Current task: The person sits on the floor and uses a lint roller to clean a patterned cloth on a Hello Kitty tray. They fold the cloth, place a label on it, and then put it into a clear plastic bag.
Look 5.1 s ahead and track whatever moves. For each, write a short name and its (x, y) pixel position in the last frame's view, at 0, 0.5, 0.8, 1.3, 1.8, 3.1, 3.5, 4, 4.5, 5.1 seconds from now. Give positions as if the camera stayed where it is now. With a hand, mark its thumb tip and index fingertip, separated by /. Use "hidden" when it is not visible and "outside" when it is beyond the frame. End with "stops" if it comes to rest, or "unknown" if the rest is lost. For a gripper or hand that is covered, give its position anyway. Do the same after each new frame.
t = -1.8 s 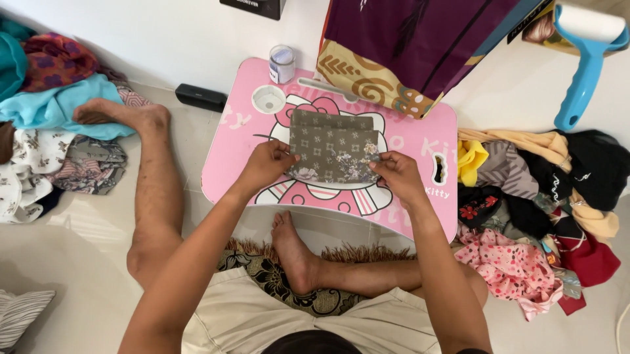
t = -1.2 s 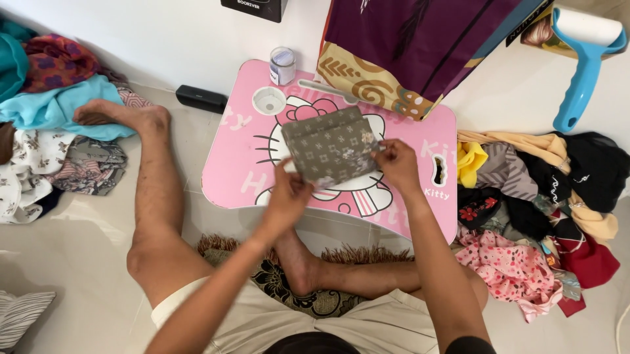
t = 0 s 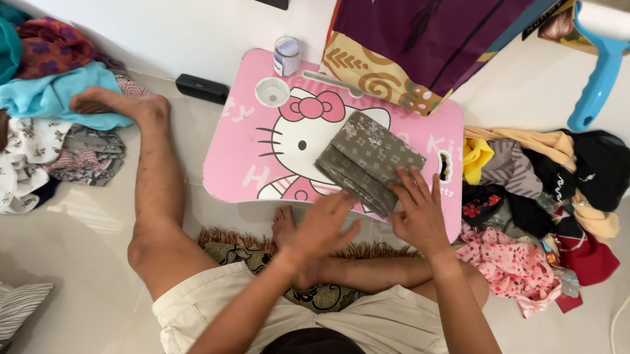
grey-brown patterned cloth: (371, 163) (367, 163) (364, 166) (364, 167) (360, 175) (362, 169) (364, 164) stops
left hand: (360, 220)/(359, 197) (330, 217)/(331, 184) (336, 210)/(333, 186) (324, 175)/(335, 165) (335, 132)/(341, 124) (322, 195)/(327, 186) (324, 178)/(330, 166) (323, 182)/(328, 167) (325, 175)/(320, 170) (322, 168)/(316, 162)
right hand: (398, 209)/(387, 187) (366, 216)/(375, 192) (365, 215)/(374, 189) (388, 195)/(392, 176) (406, 153)/(409, 135) (385, 212)/(381, 205) (391, 193)/(386, 187) (390, 206)/(393, 195) (391, 187)/(395, 182) (390, 186)/(397, 175)

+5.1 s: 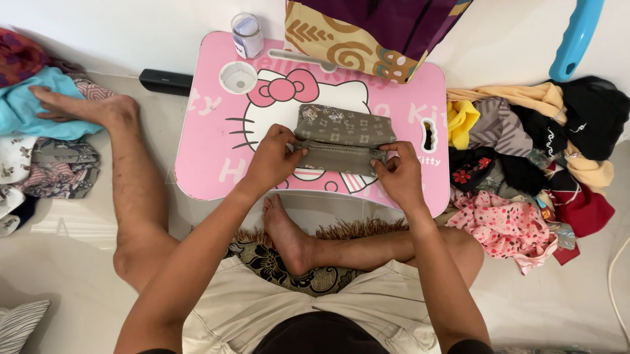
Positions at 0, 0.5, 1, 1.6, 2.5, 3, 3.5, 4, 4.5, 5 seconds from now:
left hand: (303, 153)/(296, 146) (304, 155)/(290, 132) (304, 156)/(294, 132) (339, 190)/(352, 166) (363, 198)/(358, 169) (366, 203)/(360, 168) (366, 206)/(361, 167) (364, 207)/(361, 166) (365, 210)/(364, 165) (364, 212)/(363, 163)
right hand: (376, 162)/(382, 150) (373, 165)/(384, 147) (373, 165)/(391, 145) (372, 157)/(408, 118) (380, 132)/(395, 114) (363, 126)/(353, 116) (351, 143)/(354, 121) (347, 154)/(331, 104) (344, 135)/(341, 120) (355, 103)/(351, 99)

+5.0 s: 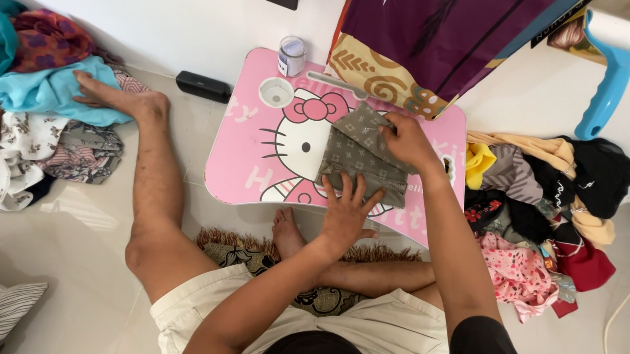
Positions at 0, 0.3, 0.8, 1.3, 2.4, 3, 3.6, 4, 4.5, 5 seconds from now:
left hand: (376, 237)/(382, 189) (375, 235)/(380, 191) (377, 230)/(375, 189) (340, 191)/(344, 174) (324, 175)/(327, 167) (322, 181)/(323, 174) (320, 174)/(322, 170) (330, 174)/(339, 163) (368, 201)/(380, 179) (364, 195)/(343, 159)
right hand: (382, 131)/(378, 127) (377, 153)/(365, 142) (398, 191)/(394, 171) (400, 190)/(400, 177) (409, 196)/(406, 184) (404, 196)/(401, 195) (389, 203)/(389, 190) (394, 201)/(395, 195) (394, 189)/(408, 165) (366, 172)/(381, 151)

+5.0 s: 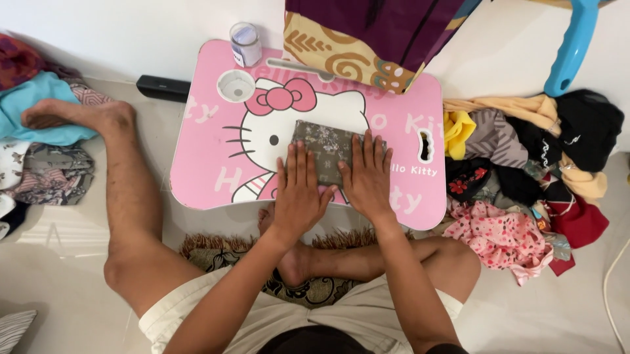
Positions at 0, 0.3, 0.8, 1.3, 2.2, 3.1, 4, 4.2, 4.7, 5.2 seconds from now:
grey-brown patterned cloth: (337, 154) (330, 153) (321, 150) (320, 144) stops
blue lint roller: (583, 19) (583, 19) (583, 19) (583, 19) (473, 94) (322, 154) (339, 176) (347, 186) (326, 154) (370, 175)
left hand: (339, 185)/(313, 151) (334, 177)/(306, 140) (353, 212)/(349, 162) (344, 217)/(350, 175) (335, 194)/(347, 183) (324, 201)/(329, 187) (294, 148)/(291, 126) (294, 146)/(292, 124) (289, 147)/(293, 123) (317, 155)/(291, 124)
right hand: (340, 161)/(354, 136) (345, 175)/(362, 148) (363, 212)/(365, 190) (485, 155)/(502, 142) (484, 123)/(492, 94) (332, 167)/(323, 147) (351, 193)/(343, 175) (361, 203)/(353, 185) (342, 167)/(331, 150) (383, 194)/(377, 172)

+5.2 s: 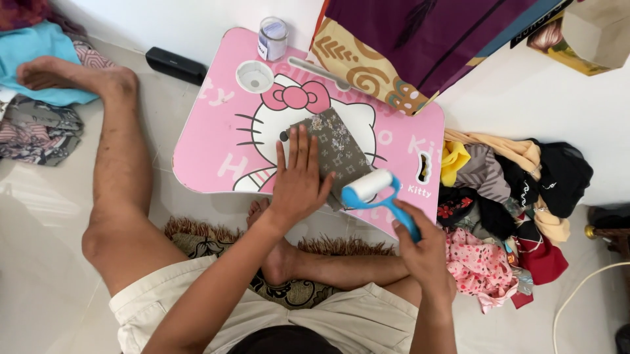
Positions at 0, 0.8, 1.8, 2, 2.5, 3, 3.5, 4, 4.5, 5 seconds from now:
grey-brown patterned cloth: (330, 158) (330, 158) (330, 158) (330, 158) (340, 162) (385, 153) (322, 161) (329, 165) (329, 162) (315, 167)
blue lint roller: (385, 202) (376, 175) (504, 189) outside (605, 89) stops
left hand: (334, 172)/(313, 137) (342, 190)/(310, 142) (330, 232)/(347, 182) (332, 220)/(353, 195) (344, 212)/(361, 194) (379, 159)/(372, 148) (286, 144)/(286, 149) (298, 170)/(282, 139) (320, 189)/(301, 146) (366, 251)/(361, 199)
right hand: (394, 222)/(392, 200) (383, 189)/(379, 169) (500, 212)/(520, 192) (628, 131)/outside (590, 118)/outside (347, 221)/(328, 216) (354, 187)/(365, 179) (353, 193)/(373, 171) (348, 191)/(369, 163) (529, 197)/(576, 183)

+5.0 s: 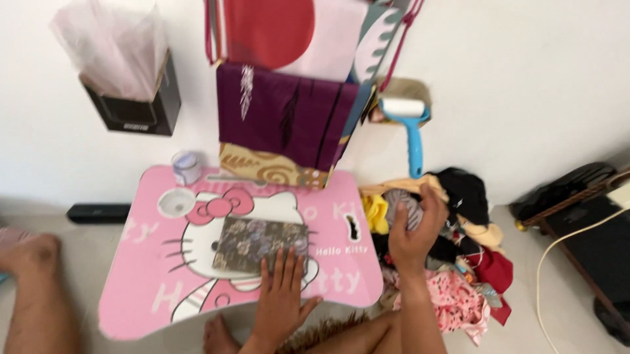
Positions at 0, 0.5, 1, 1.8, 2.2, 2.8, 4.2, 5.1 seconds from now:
blue lint roller: (411, 127) (427, 115) (263, 271) (247, 250) (297, 215) (260, 215) (291, 244) (267, 228)
left hand: (324, 297)/(302, 254) (329, 286)/(306, 243) (320, 288)/(298, 260) (324, 289)/(301, 253) (276, 258)/(238, 241) (278, 254)/(235, 238) (313, 298)/(296, 264) (312, 297)/(295, 263)
right hand: (401, 204)/(421, 186) (418, 136)/(432, 117) (277, 278)/(265, 266) (261, 257)/(248, 246) (310, 232)/(302, 216) (273, 223)/(264, 210) (302, 256)/(298, 237) (277, 239)/(274, 224)

